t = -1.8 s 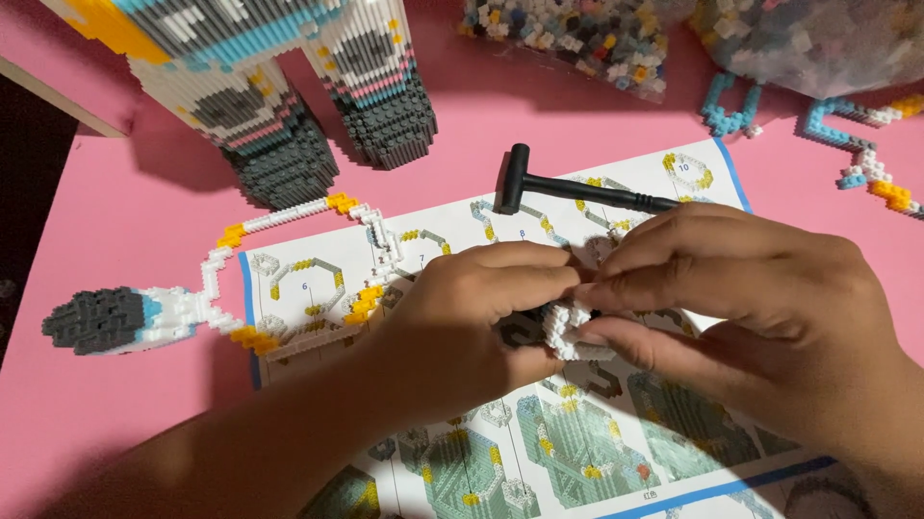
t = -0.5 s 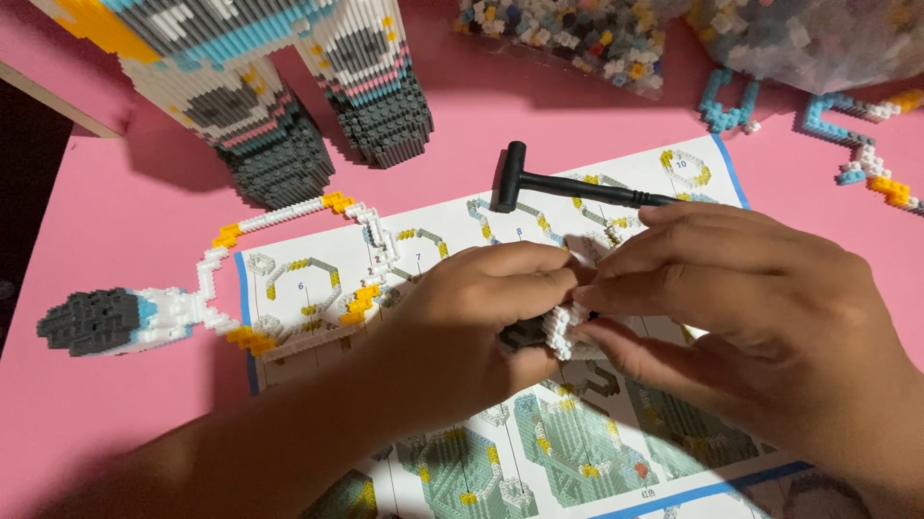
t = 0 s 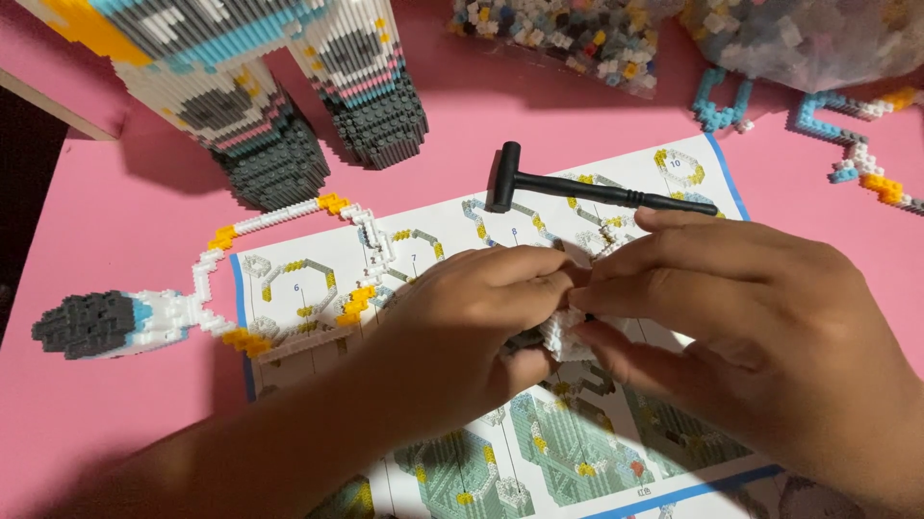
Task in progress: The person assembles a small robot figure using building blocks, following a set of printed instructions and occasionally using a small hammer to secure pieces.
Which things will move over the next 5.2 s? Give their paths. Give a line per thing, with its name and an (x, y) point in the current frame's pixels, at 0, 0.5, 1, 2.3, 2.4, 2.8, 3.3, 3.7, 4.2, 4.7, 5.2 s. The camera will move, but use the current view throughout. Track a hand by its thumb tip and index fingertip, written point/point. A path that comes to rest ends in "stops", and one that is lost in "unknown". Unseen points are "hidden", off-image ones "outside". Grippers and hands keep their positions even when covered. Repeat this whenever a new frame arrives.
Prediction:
small black hammer: (585, 190) (585, 190) (585, 190) (728, 263) (648, 254) (659, 252) outside outside (720, 248) (641, 255) (659, 258)
hollow white, blue and black block robot arm: (557, 334) (558, 333) (568, 311) (564, 315) (564, 316) (563, 319) (566, 329) (560, 335) (553, 323) (557, 327) (557, 331)
left hand: (530, 354)/(536, 322) (523, 350)/(550, 310) (567, 356)/(589, 273) (573, 366)/(572, 274) (574, 365)/(576, 274) (575, 368)/(576, 283) (576, 382)/(575, 305) (572, 390)/(572, 304) (569, 374)/(564, 308) (570, 381)/(556, 313) (567, 384)/(555, 316)
right hand: (573, 332)/(589, 301) (575, 326)/(580, 288) (676, 221)/(648, 173) (713, 166)/(713, 174) (715, 161)/(702, 165) (706, 164)/(703, 161) (761, 172)/(769, 146) (787, 179)/(782, 167) (740, 167)/(745, 144) (699, 182)/(703, 170) (715, 169)/(713, 161)

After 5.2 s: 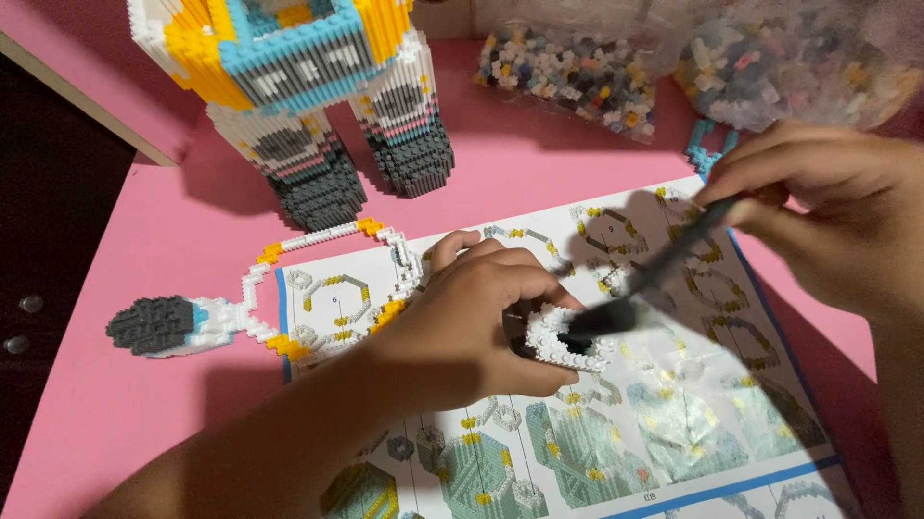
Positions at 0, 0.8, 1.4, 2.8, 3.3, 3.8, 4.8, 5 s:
small black hammer: (653, 270) (660, 275) (671, 92) (637, 222) (633, 266) (655, 257) (627, 278) (628, 281)
hollow white, blue and black block robot arm: (564, 340) (563, 341) (565, 351) (503, 308) stops
left hand: (573, 387)/(562, 327) (571, 386)/(570, 329) (574, 411)/(561, 317) (512, 353)/(534, 281) (517, 349)/(534, 284) stops
right hand: (702, 201)/(700, 194) (699, 202)/(697, 194) (735, 166)/(741, 151) (703, 210)/(693, 201) (686, 243)/(669, 233) (704, 228)/(686, 223) (682, 251)/(668, 242) (681, 254)/(668, 241)

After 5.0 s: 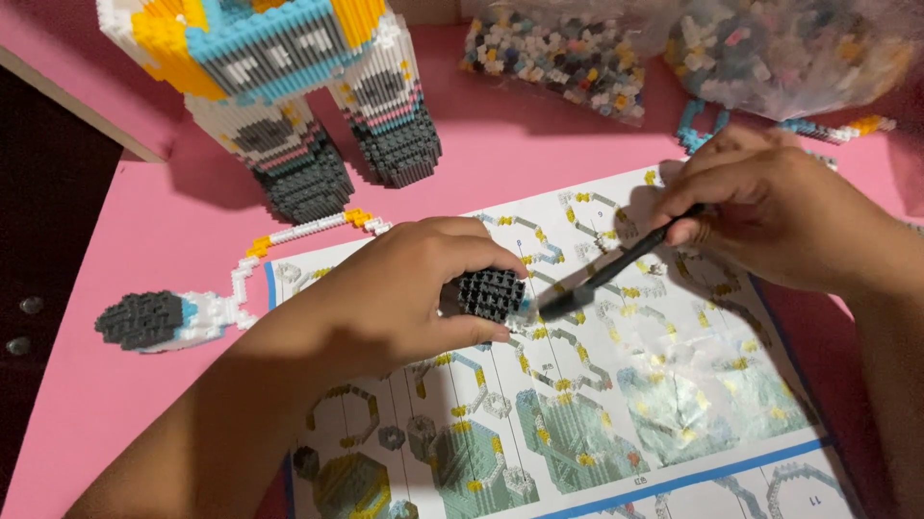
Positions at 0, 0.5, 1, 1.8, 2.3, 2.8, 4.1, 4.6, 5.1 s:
small black hammer: (614, 267) (658, 263) (594, 188) (573, 223) stops
hollow white, blue and black block robot arm: (494, 296) (492, 297) (526, 274) (564, 310) (580, 279) (579, 290) (523, 232) (549, 270) (519, 232)
left hand: (505, 335)/(525, 271) (500, 337)/(521, 276) (530, 321)/(541, 233) (537, 338)/(546, 259) (533, 318)/(506, 282) (540, 329)/(503, 289) (537, 269)/(528, 200) (555, 310)/(557, 234) (533, 273)/(518, 200)
right hand: (667, 238)/(654, 226) (688, 227)/(671, 217) (659, 188)/(648, 178) (608, 332)/(581, 249) (610, 310)/(597, 231) (604, 317)/(588, 236) (559, 317)/(553, 287) (603, 228)/(588, 207) (641, 179)/(639, 178)

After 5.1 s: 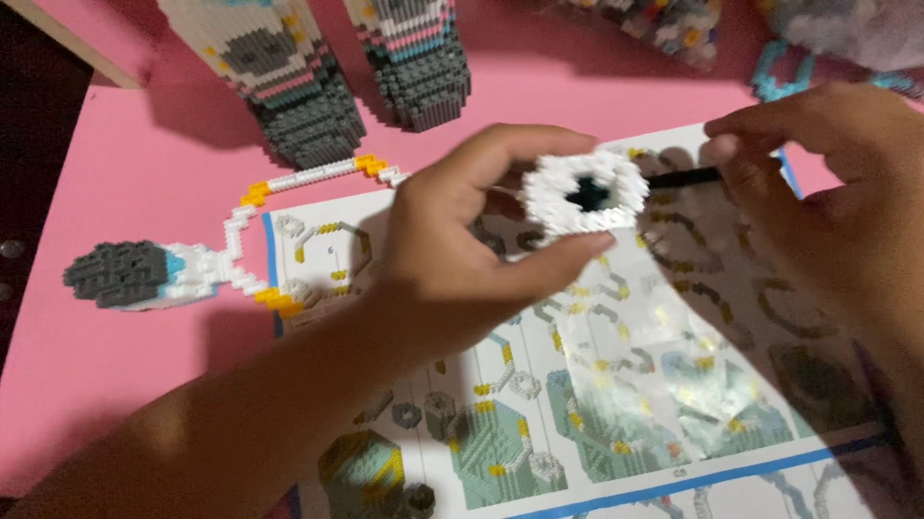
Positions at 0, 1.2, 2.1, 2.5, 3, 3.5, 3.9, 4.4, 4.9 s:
small black hammer: (671, 180) (671, 180) (671, 180) (671, 180) (671, 180) (671, 180) (671, 180) (657, 193) (780, 229)
hollow white, blue and black block robot arm: (585, 193) (614, 296) (613, 334) (608, 336) (608, 338) (596, 343) (597, 345) (605, 302) (601, 306)
small white block piece: hidden (666, 244) (654, 309) (628, 319) (624, 320) (618, 322) (618, 324) hidden hidden
left hand: (601, 244)/(586, 153) (624, 348)/(616, 265) (603, 379)/(609, 297) (593, 379)/(600, 301) (595, 382)/(604, 296) (586, 375)/(602, 311) (588, 375)/(608, 313) (606, 352)/(615, 274) (605, 356)/(608, 284)
right hand: (722, 136)/(717, 134) (686, 286)/(681, 262) (668, 344)/(669, 310) (642, 349)/(631, 319) (636, 344)/(632, 311) (644, 354)/(631, 316) (649, 356)/(634, 320) (745, 185)/(691, 164) (817, 161)/(780, 145)

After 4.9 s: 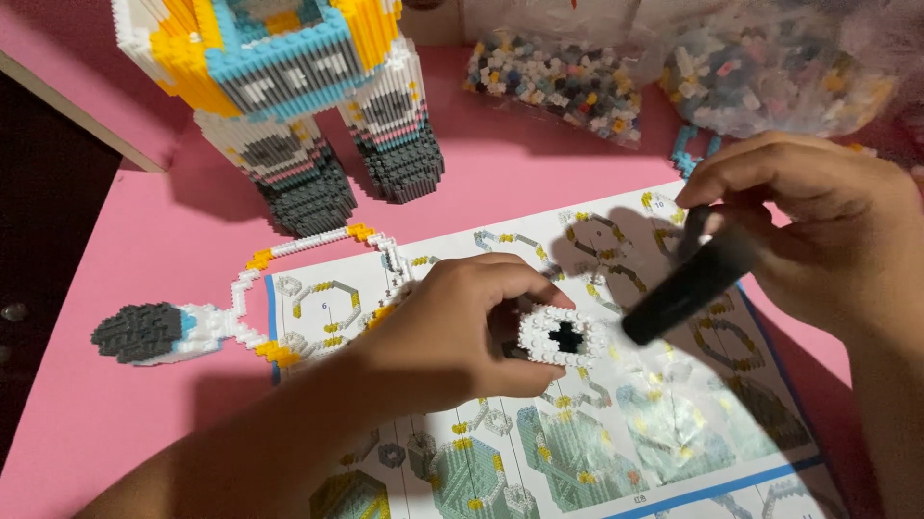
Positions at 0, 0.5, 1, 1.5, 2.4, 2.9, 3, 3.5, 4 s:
small black hammer: (690, 267) (623, 261) (731, 246) (619, 175) (589, 219) stops
hollow white, blue and black block robot arm: (559, 336) (560, 340) (558, 351) (537, 266) (546, 286) (534, 292) (535, 292) (565, 327) (566, 347)
small white block piece: hidden hidden hidden hidden hidden hidden hidden (634, 258) (577, 317)
left hand: (562, 377)/(565, 317) (561, 380)/(559, 307) (550, 399)/(560, 341) (557, 308)/(537, 249) (560, 329)/(550, 264) (542, 334)/(542, 265) (539, 333)/(543, 263) (569, 368)/(577, 299) (572, 392)/(576, 322)
right hand: (721, 213)/(687, 202) (678, 188)/(676, 191) (723, 183)/(725, 170) (693, 186)/(696, 183) (668, 204)/(661, 199) (692, 252)/(669, 237) (686, 263)/(671, 242) (635, 261)/(635, 252) (597, 330)/(580, 317)

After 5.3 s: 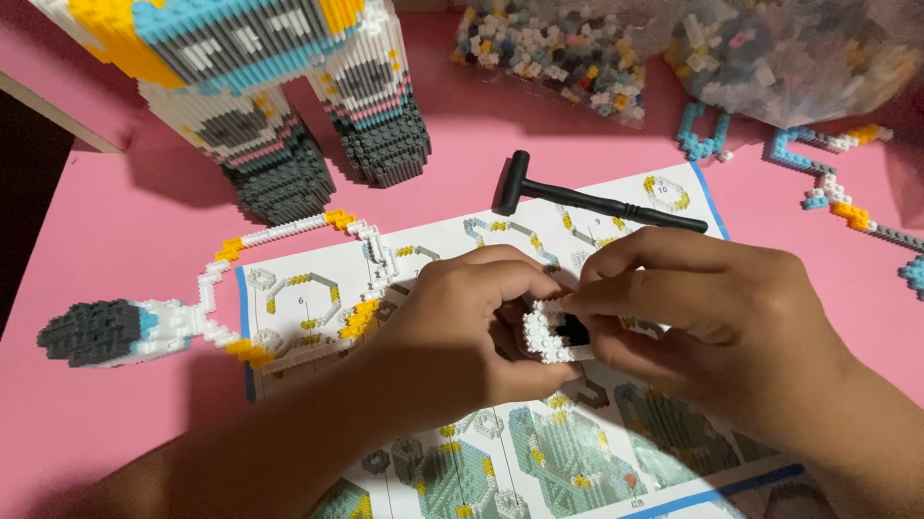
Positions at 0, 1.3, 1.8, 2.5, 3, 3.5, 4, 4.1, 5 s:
small black hammer: (592, 203) (636, 240) (729, 238) (684, 270) (683, 134) (631, 177) (625, 190) (623, 184) (620, 218)
hollow white, blue and black block robot arm: (559, 332) (567, 322) (566, 326) (562, 331) (562, 308) (553, 287) (551, 291) (551, 291) (557, 303)
left hand: (573, 377)/(573, 313) (578, 365)/(567, 296) (569, 370)/(565, 304) (570, 374)/(571, 312) (572, 355)/(573, 282) (563, 330)/(559, 265) (564, 335)/(561, 268) (562, 335)/(561, 268) (574, 350)/(559, 277)
right hand: (585, 324)/(562, 303) (720, 176)/(715, 167) (720, 201)/(725, 169) (717, 182)/(718, 172) (730, 150)/(748, 130) (691, 182)/(701, 167) (686, 186)/(696, 177) (685, 188)/(697, 182) (728, 250)/(720, 247)

